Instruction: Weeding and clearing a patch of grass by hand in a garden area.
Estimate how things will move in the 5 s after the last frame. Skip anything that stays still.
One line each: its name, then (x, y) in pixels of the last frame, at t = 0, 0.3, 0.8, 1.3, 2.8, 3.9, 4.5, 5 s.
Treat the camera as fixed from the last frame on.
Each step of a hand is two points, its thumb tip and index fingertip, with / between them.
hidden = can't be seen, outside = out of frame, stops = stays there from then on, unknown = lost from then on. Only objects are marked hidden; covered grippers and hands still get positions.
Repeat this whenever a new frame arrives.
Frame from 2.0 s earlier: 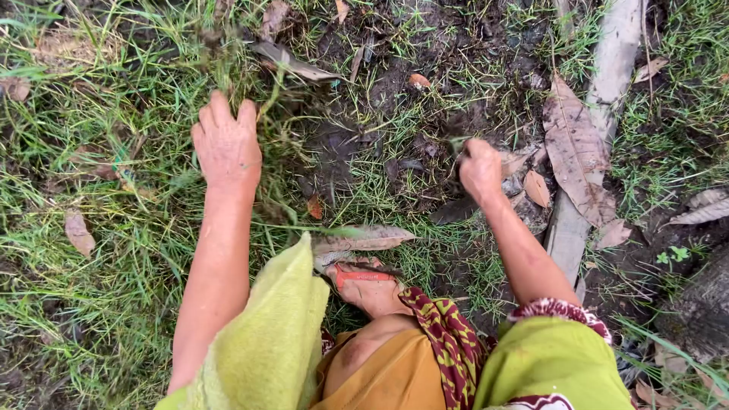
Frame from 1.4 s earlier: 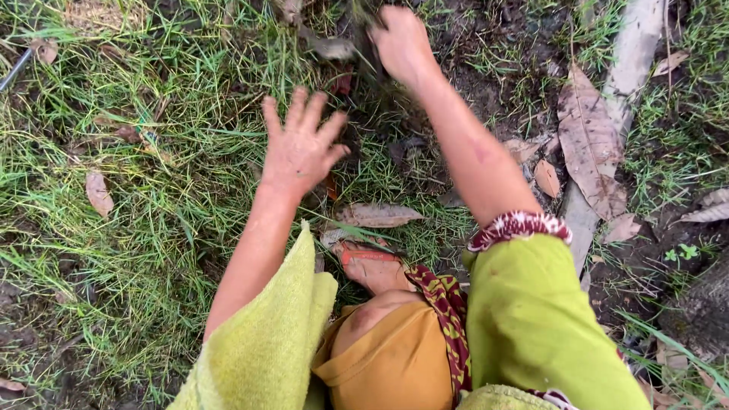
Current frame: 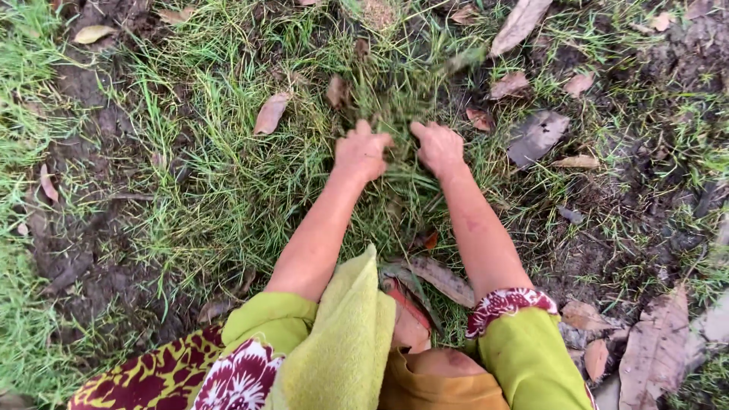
bunch of pulled grass: (393, 142) (497, 164) (388, 189) (364, 184) (319, 181) stops
brown fibrous clump: (378, 14) (378, 14) (378, 14) (378, 14) (387, 43) (436, 38) stops
dark muddy crumpled leaf: (337, 91) (337, 91) (312, 105) (320, 88) (299, 97) (299, 97) (300, 118) (289, 110)
broad grey dead leaf: (536, 137) (617, 150) (618, 131) stops
left hand: (382, 168)/(387, 144) (434, 193)/(462, 199) (325, 156)/(329, 123) (326, 145)/(340, 122) (323, 159)/(329, 133) (311, 135)/(308, 126) (304, 179)/(319, 152) (263, 176)/(266, 158)
right hand: (426, 151)/(412, 130) (544, 167)/(549, 158) (374, 105)/(370, 50) (524, 148)/(515, 131) (352, 59)/(347, 49) (386, 66)/(389, 65) (342, 88)/(354, 66) (345, 111)/(338, 104)

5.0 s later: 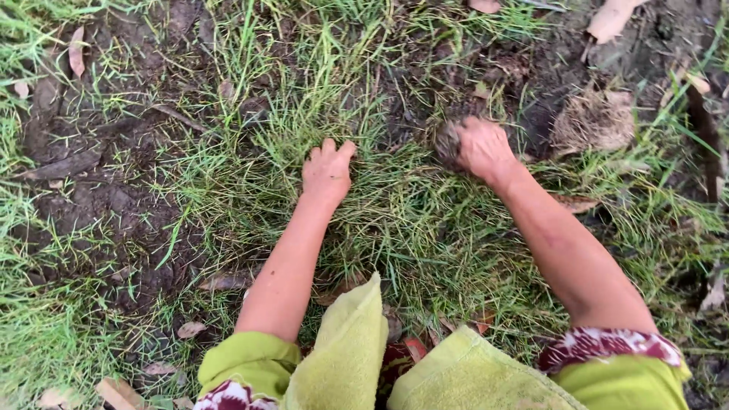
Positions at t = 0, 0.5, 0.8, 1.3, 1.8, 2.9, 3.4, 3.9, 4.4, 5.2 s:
bunch of pulled grass: (404, 211) (404, 211) (404, 211) (404, 211) (404, 211) (404, 211) (390, 204) (403, 207) stops
dark muddy crumpled leaf: (450, 142) (488, 185) stops
left hand: (338, 168)/(350, 150) (341, 171)/(360, 149) (346, 161)/(355, 148) (346, 171)/(360, 123) (341, 167)/(360, 120) (346, 162)/(361, 123) (333, 180)/(366, 163) (339, 181)/(366, 143) stops
right hand: (458, 144)/(453, 132) (461, 116)/(426, 96) (457, 120)/(456, 123) (491, 129)/(484, 109) (439, 90)/(436, 85) (521, 135)/(520, 131) (466, 157)/(467, 160) (463, 138)/(442, 110) (463, 129)/(458, 132) (506, 159)/(514, 148)

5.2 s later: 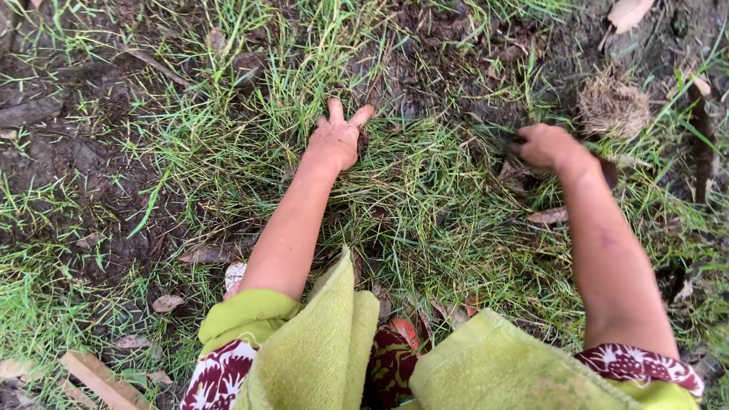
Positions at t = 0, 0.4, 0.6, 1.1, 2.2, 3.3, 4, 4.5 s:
bunch of pulled grass: (410, 182) (410, 182) (410, 182) (410, 182) (409, 206) (416, 207) stops
left hand: (343, 152)/(374, 110) (341, 154)/(372, 113) (340, 153)/(370, 112) (341, 153)/(373, 114) (412, 187)/(431, 160) (380, 161)/(401, 133) (356, 163)/(385, 125) (356, 164)/(384, 126)
right hand: (511, 142)/(518, 131) (451, 80)/(447, 61) (444, 79)/(444, 80) (484, 99)/(490, 92) (461, 119)/(465, 107) (470, 118)/(464, 116) (455, 154)/(466, 154) (495, 125)/(488, 96)

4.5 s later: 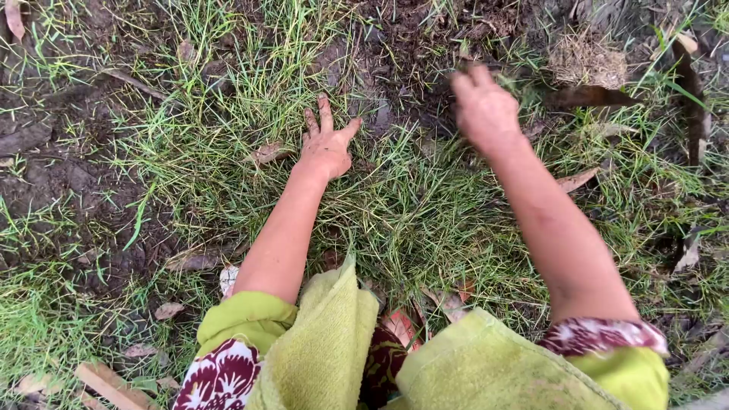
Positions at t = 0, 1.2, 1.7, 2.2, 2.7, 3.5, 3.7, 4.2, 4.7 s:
bunch of pulled grass: (404, 194) (394, 197) (462, 167) (397, 178) (495, 181) (490, 160) stops
pinkish oval dry leaf: (267, 153) (267, 153) (267, 153) (382, 137) (545, 102) stops
left hand: (335, 159)/(359, 118) (349, 156)/(360, 151) (459, 109)/(492, 71) (351, 188)/(347, 150) (451, 178)/(429, 102) (183, 148)/(193, 122) (195, 86)/(200, 58) outside outside
right hand: (471, 105)/(460, 76) (432, 176)/(420, 150) (589, 134)/(601, 116) (439, 151)/(419, 131) (594, 159)/(606, 109) (558, 95)/(550, 81) (514, 111)/(507, 96) (393, 17)/(400, 12) (271, 20)/outside

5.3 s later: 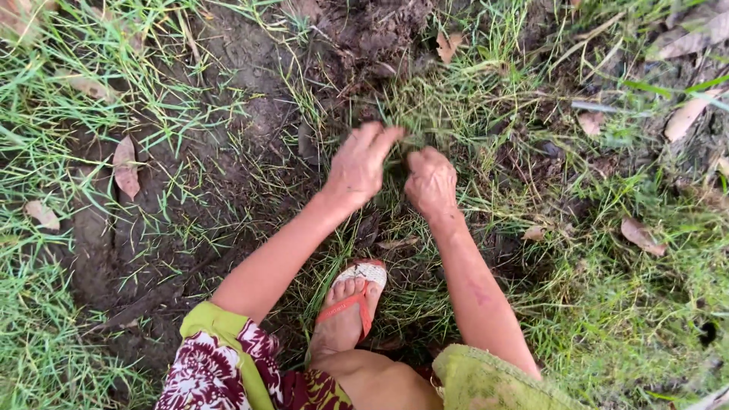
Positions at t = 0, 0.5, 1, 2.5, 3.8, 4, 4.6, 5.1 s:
small brown torn leaf: (449, 46) (449, 46) (449, 46) (449, 46) (442, 68) (479, 147) (460, 98) (492, 157)
left hand: (374, 159)/(395, 145) (406, 117)/(430, 75) (398, 93)/(395, 106) (412, 84)/(391, 91) (408, 84)/(393, 83) (414, 89)/(396, 91) (408, 149)/(396, 138) (418, 85)/(468, 64)
right hand: (424, 171)/(418, 170) (502, 91)/(536, 46) (533, 223)/(534, 222) (499, 23)/outside (464, 91)/(456, 91) (491, 162)/(487, 158) (471, 96)/(472, 92) (497, 181)/(492, 172)

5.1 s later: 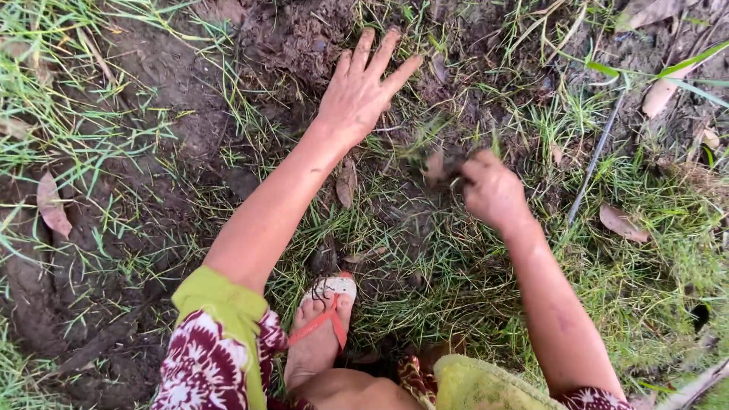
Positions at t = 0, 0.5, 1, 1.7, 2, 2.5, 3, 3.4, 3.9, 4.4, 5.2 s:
small brown torn leaf: (435, 166) (395, 192) (395, 192) (395, 192) (395, 192) hidden hidden hidden hidden hidden hidden
left hand: (365, 84)/(415, 55) (399, 78)/(404, 70) (383, 83)/(389, 86) (377, 205)/(370, 151) (317, 199)/(343, 198) (320, 171)/(313, 137) (363, 172)/(367, 158) (353, 159)/(355, 145) (352, 159)/(356, 144) (346, 154)/(355, 143) (341, 162)/(351, 146)
right hand: (463, 178)/(458, 168) (476, 112)/(470, 116) (495, 167)/(491, 156) (500, 201)/(489, 184) (420, 134)/(438, 96) (426, 176)/(423, 162) (451, 215)/(469, 202) (452, 231)/(452, 223) (407, 181)/(414, 161) (423, 201)/(417, 195) (425, 212)/(431, 195)

